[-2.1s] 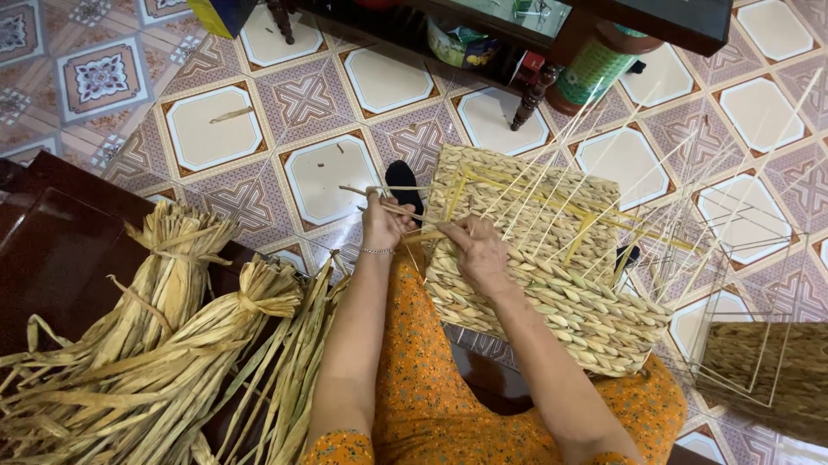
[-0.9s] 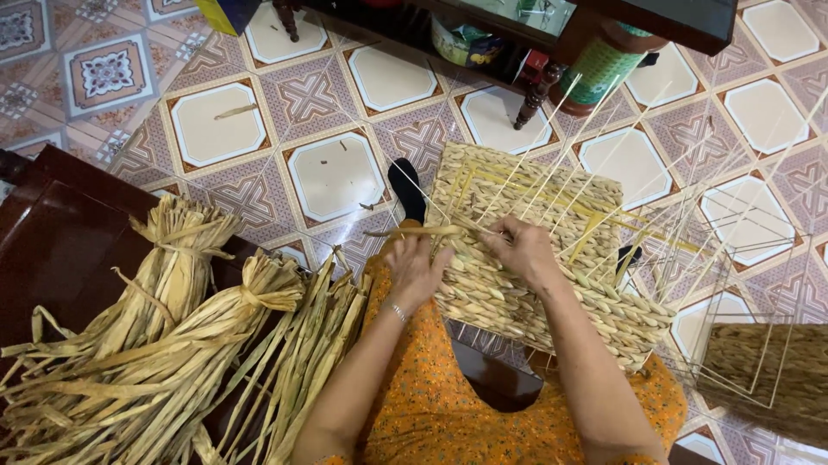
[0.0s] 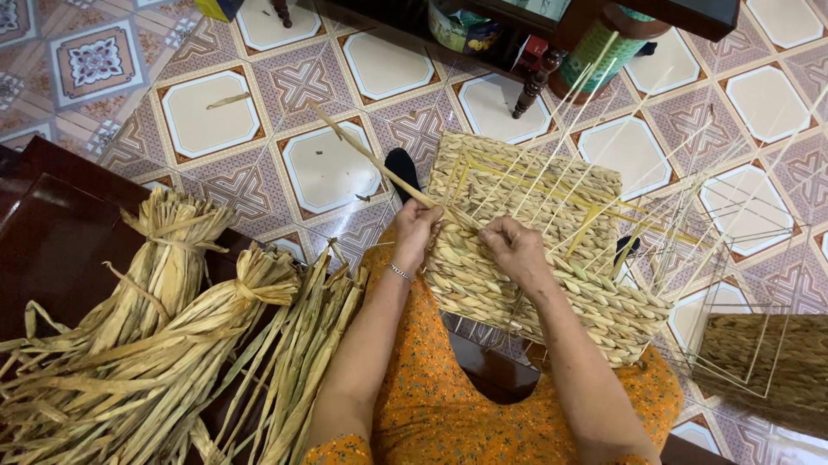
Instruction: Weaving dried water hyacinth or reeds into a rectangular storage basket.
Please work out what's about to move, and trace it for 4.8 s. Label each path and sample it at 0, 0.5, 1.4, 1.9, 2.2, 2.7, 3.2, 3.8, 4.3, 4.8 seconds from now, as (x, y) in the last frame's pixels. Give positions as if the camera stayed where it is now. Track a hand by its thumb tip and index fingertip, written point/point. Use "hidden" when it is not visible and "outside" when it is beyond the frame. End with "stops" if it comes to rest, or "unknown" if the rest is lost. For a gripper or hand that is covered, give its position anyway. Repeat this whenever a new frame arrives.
thin tan hyacinth strand: (395, 178) (475, 264) (490, 248) (510, 285) (499, 238) (522, 281) (465, 297) (467, 294) (472, 288) (482, 292)
left hand: (439, 210)/(438, 208) (445, 212)/(455, 205) (458, 227)/(461, 222) (479, 228)/(474, 221) (481, 229)/(474, 218) (478, 233)/(468, 227) (476, 235)/(488, 216) (470, 225)/(467, 226) (454, 204)/(453, 176) (340, 319)/(330, 314)
right hand: (485, 237)/(484, 237) (475, 213)/(471, 207) (525, 275)/(517, 272) (545, 285)/(534, 280) (506, 250)/(525, 214) (527, 223)/(508, 212) (530, 243)/(536, 251) (506, 232)/(522, 231) (537, 257)/(549, 255) (465, 257)/(477, 241)

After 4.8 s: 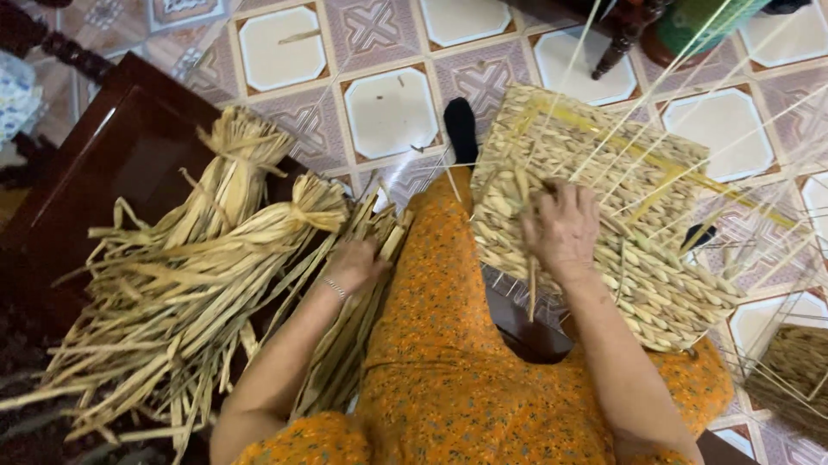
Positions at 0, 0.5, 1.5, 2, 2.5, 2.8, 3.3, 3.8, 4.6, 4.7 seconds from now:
partly woven rectangular basket: (595, 217) (604, 227) (614, 228) (606, 223) stops
thin tan hyacinth strand: (530, 252) (528, 228) (532, 251) (516, 247) hidden hidden hidden hidden hidden hidden
wide pale hyacinth strand: hidden (467, 230) (652, 295) (647, 266) (633, 251) (589, 226) (609, 286) (596, 270) (583, 229) (720, 256)
left hand: (384, 259)/(375, 254) (454, 247)/(460, 250) (530, 181)/(524, 182) (525, 181)/(522, 180) (545, 174)/(545, 160) (543, 189)/(558, 183) (556, 212)/(547, 201) (532, 195)/(541, 190) (559, 195)/(559, 196) (549, 209)/(564, 198)
right hand: (519, 215)/(534, 199) (483, 246)/(484, 230) (578, 210)/(580, 214) (537, 189)/(550, 196) (537, 218)/(541, 225) (611, 199)/(612, 201) (606, 200)/(603, 215) (575, 211)/(597, 228) (598, 240)/(608, 249) (622, 217)/(627, 213)

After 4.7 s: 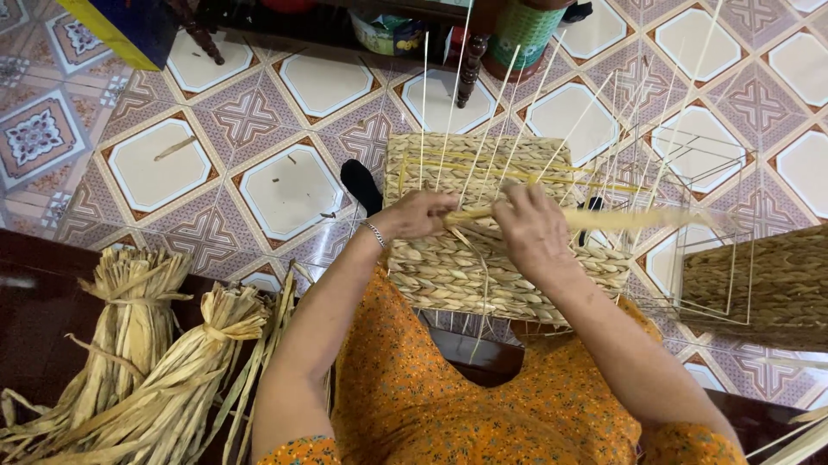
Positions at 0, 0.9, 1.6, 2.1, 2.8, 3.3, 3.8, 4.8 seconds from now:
wide pale hyacinth strand: (589, 220) (570, 237) (556, 266) (475, 235) (515, 270) (481, 249) (488, 250) (523, 232)
left hand: (445, 227)/(454, 213) (451, 224)/(451, 217) (455, 200)/(446, 179) (465, 210)/(471, 213) (470, 227)/(474, 214) (454, 218)/(455, 220) (458, 211)/(468, 208) (483, 228)/(490, 216)
right hand: (500, 216)/(502, 211) (484, 230)/(490, 222) (452, 251)/(483, 239) (482, 242)/(479, 234) (494, 222)/(500, 228) (477, 228)/(499, 232) (498, 259)/(515, 251) (517, 238)/(531, 238)

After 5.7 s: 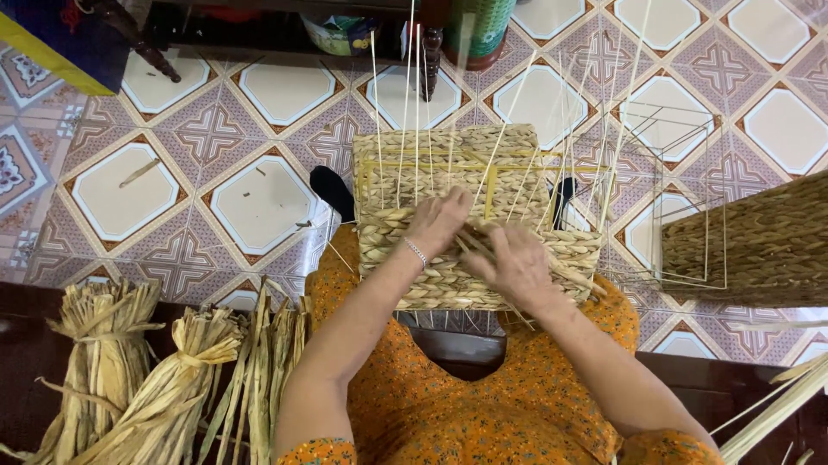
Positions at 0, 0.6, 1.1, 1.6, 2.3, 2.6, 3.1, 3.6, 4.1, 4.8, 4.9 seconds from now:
wide pale hyacinth strand: (559, 269) (541, 258) (522, 273) (510, 302) (514, 299) (512, 288) (513, 297) (503, 295) (504, 293) (472, 242) (472, 242)
long greenish hyacinth strand: hidden hidden hidden hidden hidden hidden hidden hidden hidden (400, 276) (441, 263)
left hand: (451, 205)/(457, 195) (451, 224)/(468, 218) (481, 254)/(465, 238) (467, 232)/(460, 224) (462, 231)/(458, 229) (469, 227)/(467, 222) (464, 205)/(463, 202) (456, 205)/(462, 194) (295, 341)/(279, 342) (385, 296)/(386, 288) (426, 285)/(427, 280)
right hand: (471, 249)/(489, 230) (472, 258)/(477, 238) (499, 218)/(500, 218) (493, 222)/(502, 224) (471, 227)/(470, 210) (471, 220)/(481, 221) (490, 229)/(496, 233) (471, 226)/(477, 216) (475, 222)/(478, 218) (441, 275)/(431, 263) (446, 280)/(442, 262)

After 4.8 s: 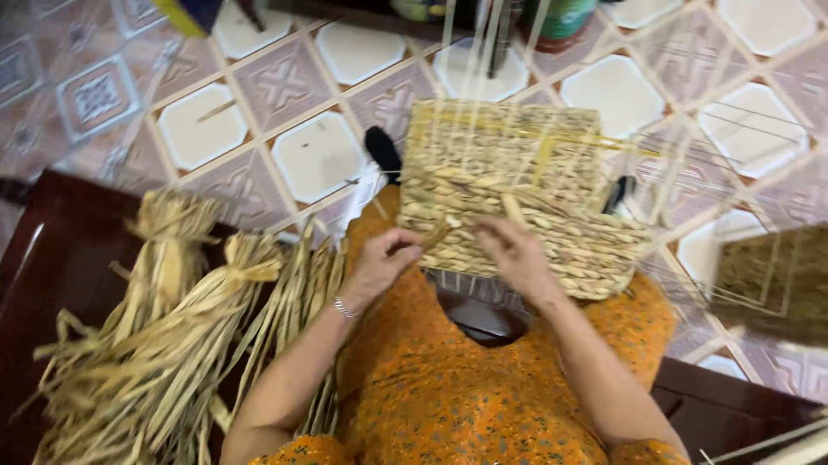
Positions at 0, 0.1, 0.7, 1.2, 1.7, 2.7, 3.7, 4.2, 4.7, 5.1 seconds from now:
partly woven rectangular basket: (515, 198) (515, 198) (519, 190) (529, 184) (525, 187) (518, 190) (512, 189) (521, 189) (514, 188) (516, 183)
wide pale hyacinth strand: (514, 211) (514, 211) (540, 275) (539, 274) (540, 277) (579, 108) (518, 142) (531, 155) (566, 202) (553, 205)
long greenish hyacinth strand: (437, 234) (482, 228) (712, 292) (673, 246) stops
left hand: (419, 252)/(421, 244) (461, 248)/(462, 243) (512, 183)/(513, 176) (516, 196)/(504, 202) (515, 180)/(513, 161) (516, 181)/(520, 171) (513, 194)/(518, 185) (546, 195)/(525, 210) (533, 188)/(526, 200) (537, 193)/(519, 198)
right hand: (478, 239)/(470, 226) (481, 245)/(481, 227) (795, 161)/(787, 166) (521, 201)/(531, 200) (547, 215)/(537, 194) (544, 179)/(540, 169) (549, 193)/(543, 195) (564, 189)/(558, 187) (573, 221)/(562, 222) (555, 217)/(548, 221)

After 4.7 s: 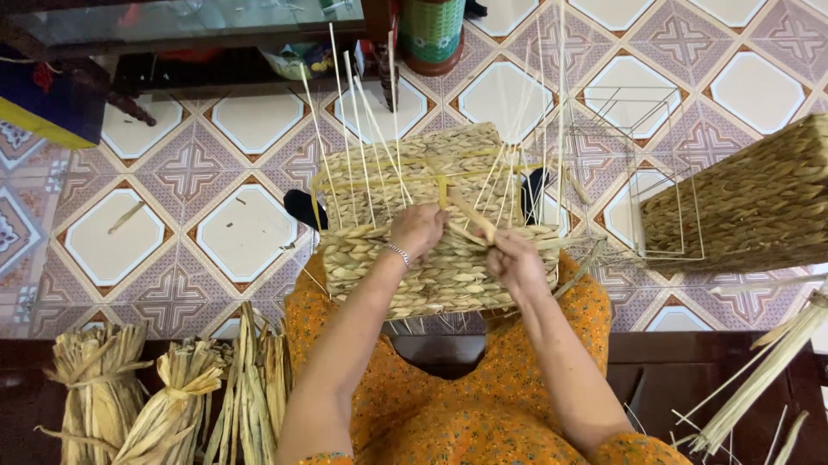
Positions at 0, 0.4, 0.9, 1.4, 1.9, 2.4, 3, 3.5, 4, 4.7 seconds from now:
wide pale hyacinth strand: (479, 222) (468, 228) (526, 243) (496, 237) (531, 277) (519, 288) (498, 253) (488, 220) (492, 218) (517, 228)
long greenish hyacinth strand: (567, 242) (567, 242) (565, 243) (607, 279) (514, 222) (574, 241) (552, 240) (606, 311) (567, 253) (606, 351)
left hand: (447, 216)/(447, 227) (452, 220)/(440, 228) (468, 214)/(456, 211) (457, 243)/(464, 239) (478, 244)/(467, 231) (454, 232)/(450, 233) (465, 218)/(464, 204) (464, 258)/(489, 222) (459, 261)/(492, 209) (482, 242)/(476, 221)
right hand: (491, 237)/(483, 241) (473, 238)/(469, 243) (510, 257)/(521, 246) (532, 232)/(531, 229) (528, 218)/(541, 223) (468, 229)/(484, 229) (500, 259)/(507, 249) (515, 211)/(509, 207) (510, 208)/(516, 217) (520, 220)/(509, 222)

